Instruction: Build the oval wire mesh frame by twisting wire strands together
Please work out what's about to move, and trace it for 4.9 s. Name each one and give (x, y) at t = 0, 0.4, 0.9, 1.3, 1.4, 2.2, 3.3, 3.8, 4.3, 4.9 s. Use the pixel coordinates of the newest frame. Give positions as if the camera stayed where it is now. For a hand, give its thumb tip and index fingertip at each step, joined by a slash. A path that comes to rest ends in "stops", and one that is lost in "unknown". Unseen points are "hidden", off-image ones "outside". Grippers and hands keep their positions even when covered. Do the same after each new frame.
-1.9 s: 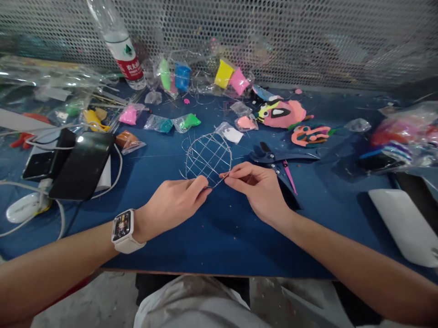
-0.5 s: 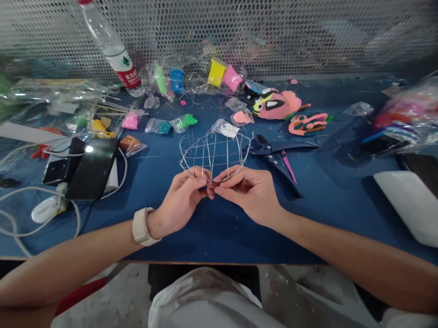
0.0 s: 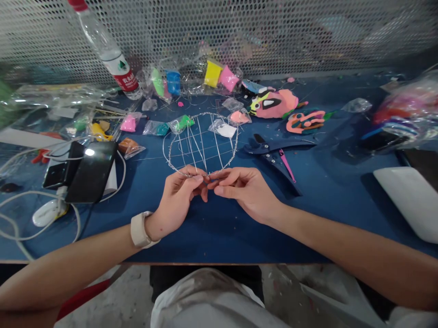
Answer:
oval wire mesh frame: (203, 146) (204, 146) (208, 147) (202, 144) (200, 145) (203, 147) (195, 142) (204, 145) (213, 152) (215, 164)
left hand: (204, 175)/(205, 181) (206, 176)/(207, 182) (208, 177)/(210, 184) (206, 175)/(208, 181) (206, 175)/(208, 181) (210, 178)/(210, 182) (203, 174)/(204, 179) (207, 180)/(209, 185) (212, 184)/(214, 194) (218, 221)/(218, 224)
right hand: (214, 193)/(225, 188) (212, 195)/(216, 190) (209, 190)/(215, 179) (214, 186)/(215, 174) (216, 181)/(219, 169) (213, 190)/(207, 181) (218, 184)/(225, 193) (221, 182)/(220, 186) (221, 186)/(228, 195) (222, 184)/(232, 197)

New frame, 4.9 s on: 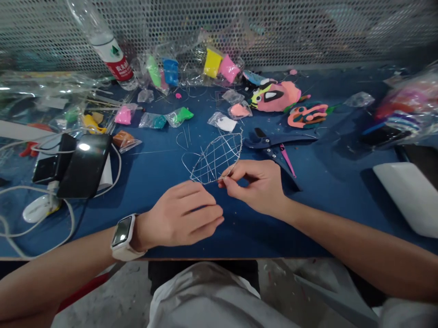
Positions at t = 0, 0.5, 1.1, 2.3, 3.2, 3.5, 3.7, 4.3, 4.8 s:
oval wire mesh frame: (216, 159) (215, 160) (212, 157) (214, 157) (213, 155) (212, 154) (213, 155) (208, 154) (213, 156)
left hand: (218, 216)/(218, 220) (208, 187)/(216, 192) (202, 179)/(207, 182) (213, 183)/(212, 180) (205, 179)/(211, 178) (206, 178)/(212, 179) (207, 178)/(212, 178) (205, 178)/(213, 180) (207, 180)/(212, 183)
right hand: (223, 179)/(232, 192) (220, 189)/(229, 204) (218, 183)/(214, 187) (223, 183)/(219, 186) (219, 181)/(222, 179) (216, 191)/(225, 184) (213, 193)/(222, 186) (218, 184)/(216, 189) (217, 189)/(221, 184)

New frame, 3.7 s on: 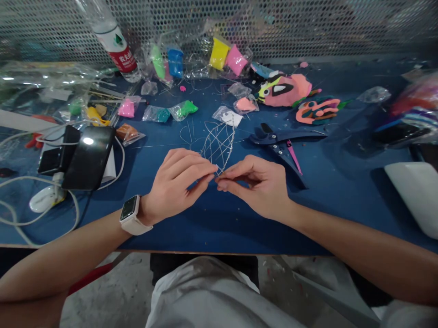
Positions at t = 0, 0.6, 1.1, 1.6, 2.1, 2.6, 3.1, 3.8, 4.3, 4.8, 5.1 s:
left hand: (211, 173)/(216, 173) (209, 173)/(217, 174) (211, 174)/(216, 178) (208, 172)/(215, 179) (208, 173)/(214, 181) (209, 175)/(216, 181) (208, 177)/(215, 181) (207, 175)/(211, 179) (209, 174)/(213, 177) (211, 174)/(216, 180) (211, 174)/(217, 181)
right hand: (218, 188)/(226, 181) (222, 179)/(220, 184) (221, 184)/(225, 178) (223, 177)/(223, 173) (219, 186)/(223, 178) (227, 186)/(218, 193) (232, 189)/(218, 194) (229, 177)/(216, 179) (231, 182)/(217, 188) (227, 182)/(219, 186) (226, 178)/(217, 181)

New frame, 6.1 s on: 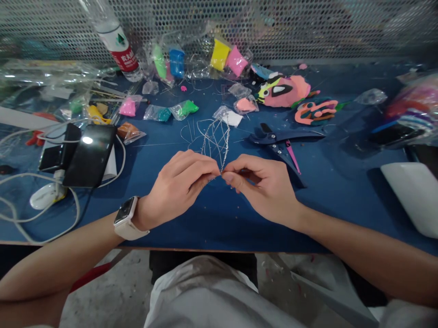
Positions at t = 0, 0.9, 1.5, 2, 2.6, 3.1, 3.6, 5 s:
oval wire mesh frame: (214, 146) (219, 152) (215, 134) (214, 133) (220, 153) (215, 147) (214, 145) (213, 132)
right hand: (221, 175)/(223, 179) (228, 177)/(219, 177) (224, 180)/(227, 188) (224, 180)/(226, 186) (229, 177)/(221, 182) (227, 177)/(221, 183) (227, 175)/(218, 178) (223, 173)/(233, 183)

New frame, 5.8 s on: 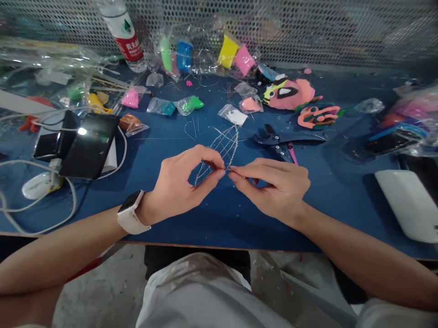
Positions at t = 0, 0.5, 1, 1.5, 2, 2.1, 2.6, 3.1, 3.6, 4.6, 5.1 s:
left hand: (219, 168)/(221, 168) (217, 166)/(220, 165) (218, 168)/(222, 168) (222, 172)/(224, 170) (219, 169)/(222, 169) (220, 173)/(222, 169) (222, 176)/(224, 163) (222, 175)/(225, 170) (221, 173)/(223, 171) (218, 167)/(227, 173) (219, 173)/(227, 175)
right hand: (231, 172)/(227, 178) (232, 167)/(226, 176) (223, 178)/(226, 183) (227, 175)/(225, 182) (230, 170)/(229, 186) (230, 171)/(230, 186) (224, 180)/(234, 186) (231, 174)/(229, 182) (226, 179)/(231, 185) (226, 181)/(227, 179) (227, 177)/(227, 180)

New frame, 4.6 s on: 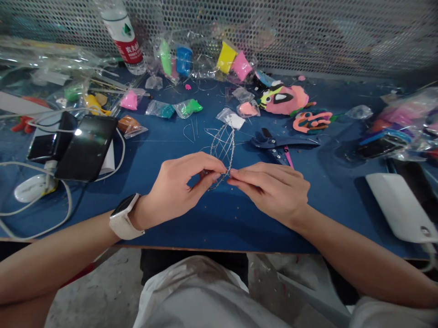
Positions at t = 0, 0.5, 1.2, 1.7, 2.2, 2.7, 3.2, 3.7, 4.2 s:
oval wire mesh frame: (220, 154) (214, 150) (216, 169) (210, 163) (214, 165) (213, 164) (212, 164) (211, 161) (214, 169)
light green clay packet: (165, 57) (165, 57) (165, 57) (165, 57) (165, 57) (161, 64) (167, 69) (187, 70) (346, 85)
clear bag with blue and pink clay: (183, 61) (183, 61) (183, 61) (183, 61) (179, 67) (175, 68) (171, 64) (164, 57) (165, 50)
left hand: (218, 170)/(226, 176) (219, 176)/(226, 178) (213, 174)/(224, 183) (210, 178)/(221, 181) (215, 183)/(224, 185) (214, 182)/(225, 184) (213, 180)/(224, 183) (211, 178)/(221, 179) (211, 175)/(221, 178)
right hand: (225, 184)/(227, 182) (226, 180)/(226, 183) (222, 186)/(230, 191) (213, 93)/(207, 87) (183, 57)/(161, 50) (178, 80)/(162, 55) (174, 77)/(168, 60) (190, 80)/(191, 68) (378, 59)/(343, 86)

